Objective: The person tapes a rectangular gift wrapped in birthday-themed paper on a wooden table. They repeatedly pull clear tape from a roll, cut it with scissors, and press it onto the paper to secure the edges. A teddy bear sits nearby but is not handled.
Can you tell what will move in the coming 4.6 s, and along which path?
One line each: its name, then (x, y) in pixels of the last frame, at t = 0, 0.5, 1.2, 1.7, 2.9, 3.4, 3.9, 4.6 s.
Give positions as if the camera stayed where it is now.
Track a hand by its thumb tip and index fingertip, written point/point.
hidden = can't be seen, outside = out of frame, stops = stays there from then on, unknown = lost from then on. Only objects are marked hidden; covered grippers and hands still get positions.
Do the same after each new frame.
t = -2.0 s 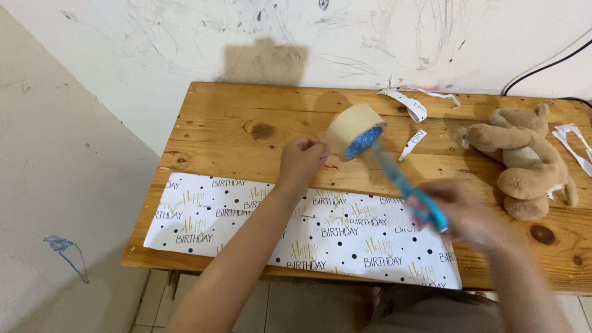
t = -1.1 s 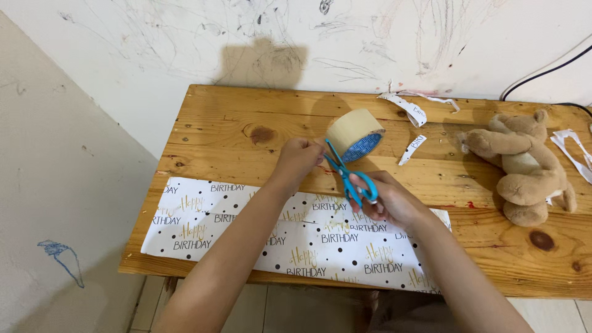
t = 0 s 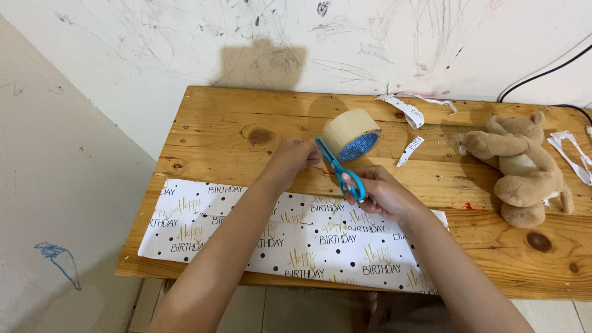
roll of clear tape with blue core: (352, 135) (354, 135) (393, 107) stops
turquoise scissors: (339, 170) (342, 172) (433, 177) (420, 175) stops
small piece of clear tape: hidden hidden (321, 169) (305, 216) (217, 201) (213, 204) stops
left hand: (315, 145)/(318, 153) (317, 145)/(324, 152) (313, 169)/(310, 173) (304, 208)/(301, 218) (214, 228)/(198, 191) (207, 200)/(207, 188) (203, 206)/(195, 192) (199, 207)/(195, 192)
right hand: (345, 175)/(351, 191) (354, 164)/(351, 189) (440, 192)/(449, 187) (383, 196)/(380, 187) (226, 190)/(229, 194) (221, 197)/(225, 200) (213, 204)/(222, 207) (210, 203)/(219, 207)

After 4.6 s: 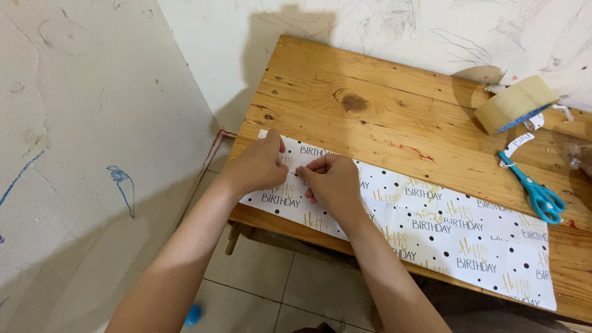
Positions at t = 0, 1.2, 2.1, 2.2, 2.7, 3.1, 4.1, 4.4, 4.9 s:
roll of clear tape with blue core: (516, 105) (516, 105) (499, 110) (495, 111) (457, 130) (447, 139) (448, 135) (459, 133) (458, 146)
left hand: (281, 170)/(278, 154) (291, 167)/(276, 158) (471, 169)/(447, 165) (468, 160)/(445, 156) (437, 123)/(433, 125) (427, 129)/(420, 131) (407, 124)/(411, 131) (422, 124)/(422, 131) (418, 125)/(417, 128)
right hand: (298, 169)/(305, 175) (375, 183)/(386, 178) (538, 110)/(554, 104) (535, 113)/(552, 106) (466, 149)/(477, 136) (446, 161)/(448, 146) (461, 166)/(476, 121) (488, 156)/(517, 111) (555, 213)/(549, 209)

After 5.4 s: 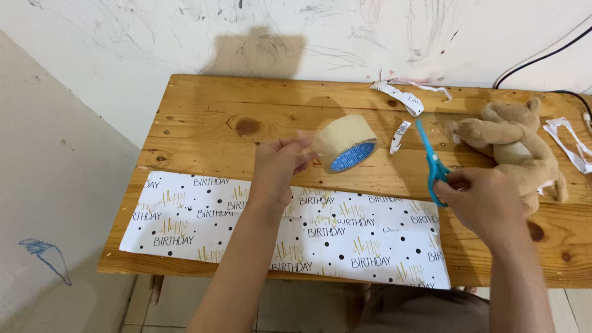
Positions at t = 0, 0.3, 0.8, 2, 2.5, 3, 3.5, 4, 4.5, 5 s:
roll of clear tape with blue core: (347, 143) (347, 143) (347, 145) (343, 146) (344, 146) (344, 144) (388, 117) stops
turquoise scissors: (433, 165) (363, 221) (331, 188) (316, 176) (317, 175) (316, 173) (379, 213) (426, 184) stops
small piece of clear tape: hidden hidden hidden hidden hidden hidden (296, 152) (302, 166) (315, 195) (305, 192)
left hand: (305, 138)/(308, 142) (301, 139)/(308, 140) (297, 141)/(301, 146) (294, 138)/(297, 142) (293, 141)/(296, 144) (293, 142)/(299, 146) (282, 145)/(288, 148) (295, 166)/(295, 173) (313, 197)/(309, 199) (265, 195)/(263, 180)
right hand: (439, 189)/(449, 186) (379, 227)/(364, 251) (347, 182)/(342, 215) (324, 176)/(326, 198) (325, 174)/(328, 198) (328, 163)/(329, 191) (385, 236)/(379, 223) (438, 194)/(447, 194) (323, 197)/(318, 190) (309, 191)/(316, 183)

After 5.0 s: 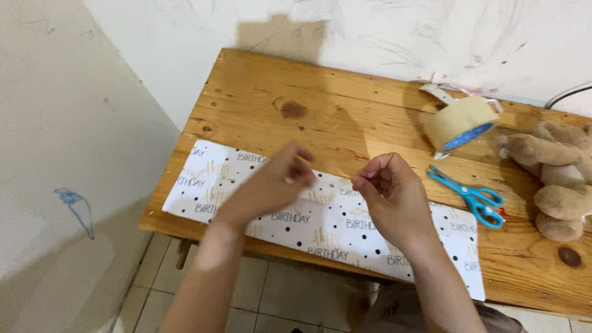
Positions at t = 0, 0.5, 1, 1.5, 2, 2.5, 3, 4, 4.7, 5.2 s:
roll of clear tape with blue core: (461, 124) (461, 124) (461, 124) (461, 124) (461, 124) (461, 124) (461, 124) (478, 118) (480, 108) (379, 132)
small piece of clear tape: (352, 180) (269, 179) (263, 183) (261, 184) (257, 185) (266, 186) hidden hidden hidden hidden
left hand: (310, 178)/(308, 164) (243, 192)/(237, 177) (238, 190)/(239, 171) (238, 189)/(245, 175) (241, 192)/(250, 181) (238, 199)/(260, 181) (249, 203)/(276, 181) (442, 159)/(418, 130) (414, 126)/(390, 108) (368, 158)/(338, 103)
right hand: (357, 181)/(365, 173) (273, 174)/(286, 174) (269, 179)/(283, 183) (269, 180)/(285, 184) (266, 181)/(281, 186) (267, 183)/(287, 181) (278, 181)/(290, 176) (505, 122)/(512, 117) (485, 123)/(508, 130) (387, 166)/(421, 125)

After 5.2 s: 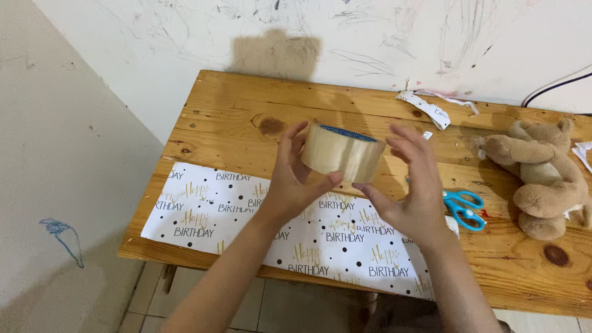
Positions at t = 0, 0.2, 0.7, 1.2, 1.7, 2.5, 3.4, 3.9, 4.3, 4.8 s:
roll of clear tape with blue core: (343, 154) (347, 150) (358, 149) (361, 152) (364, 162) (363, 161) (361, 162) (369, 164) (382, 159) (386, 161)
turquoise scissors: (453, 203) (453, 203) (453, 203) (453, 203) (453, 203) (453, 203) (453, 203) (448, 200) (444, 197) (486, 194)
left hand: (341, 176)/(310, 122) (340, 172)/(323, 120) (339, 163)/(332, 128) (338, 168)/(333, 133) (332, 163)/(331, 138) (337, 168)/(339, 137) (332, 153)/(330, 155) (332, 157)/(336, 161) (340, 152)/(340, 158) (342, 154)/(344, 160)
right hand: (360, 183)/(388, 143) (365, 179)/(380, 136) (375, 175)/(390, 138) (375, 181)/(389, 144) (363, 184)/(406, 139) (366, 193)/(384, 152) (358, 192)/(366, 149) (368, 191)/(361, 145) (460, 211)/(463, 199) (489, 219)/(498, 211)

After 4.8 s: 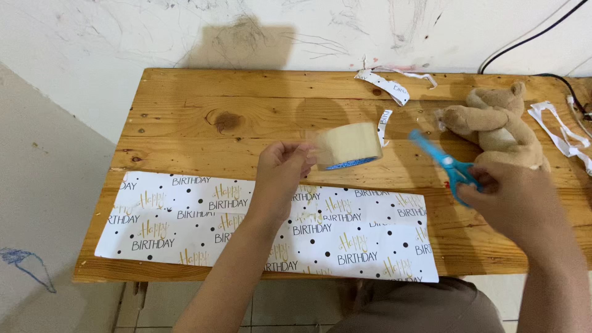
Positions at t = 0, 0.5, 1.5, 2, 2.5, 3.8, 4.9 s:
roll of clear tape with blue core: (348, 146) (354, 150) (354, 148) (353, 145) (403, 97) stops
turquoise scissors: (451, 167) (341, 214) (328, 185) (327, 184) (328, 179) (433, 187) (433, 187)
small piece of clear tape: hidden hidden hidden hidden (308, 145) (300, 210) (256, 207)
left hand: (304, 144)/(308, 149) (312, 148)/(315, 154) (310, 146)/(312, 153) (309, 144)/(313, 152) (306, 141)/(312, 148) (297, 219)/(294, 214) (241, 207)/(246, 205)
right hand: (456, 192)/(465, 182) (358, 217)/(344, 242) (340, 183)/(332, 208) (334, 191)/(331, 209) (343, 180)/(333, 204) (304, 212)/(305, 212) (261, 203)/(266, 208)

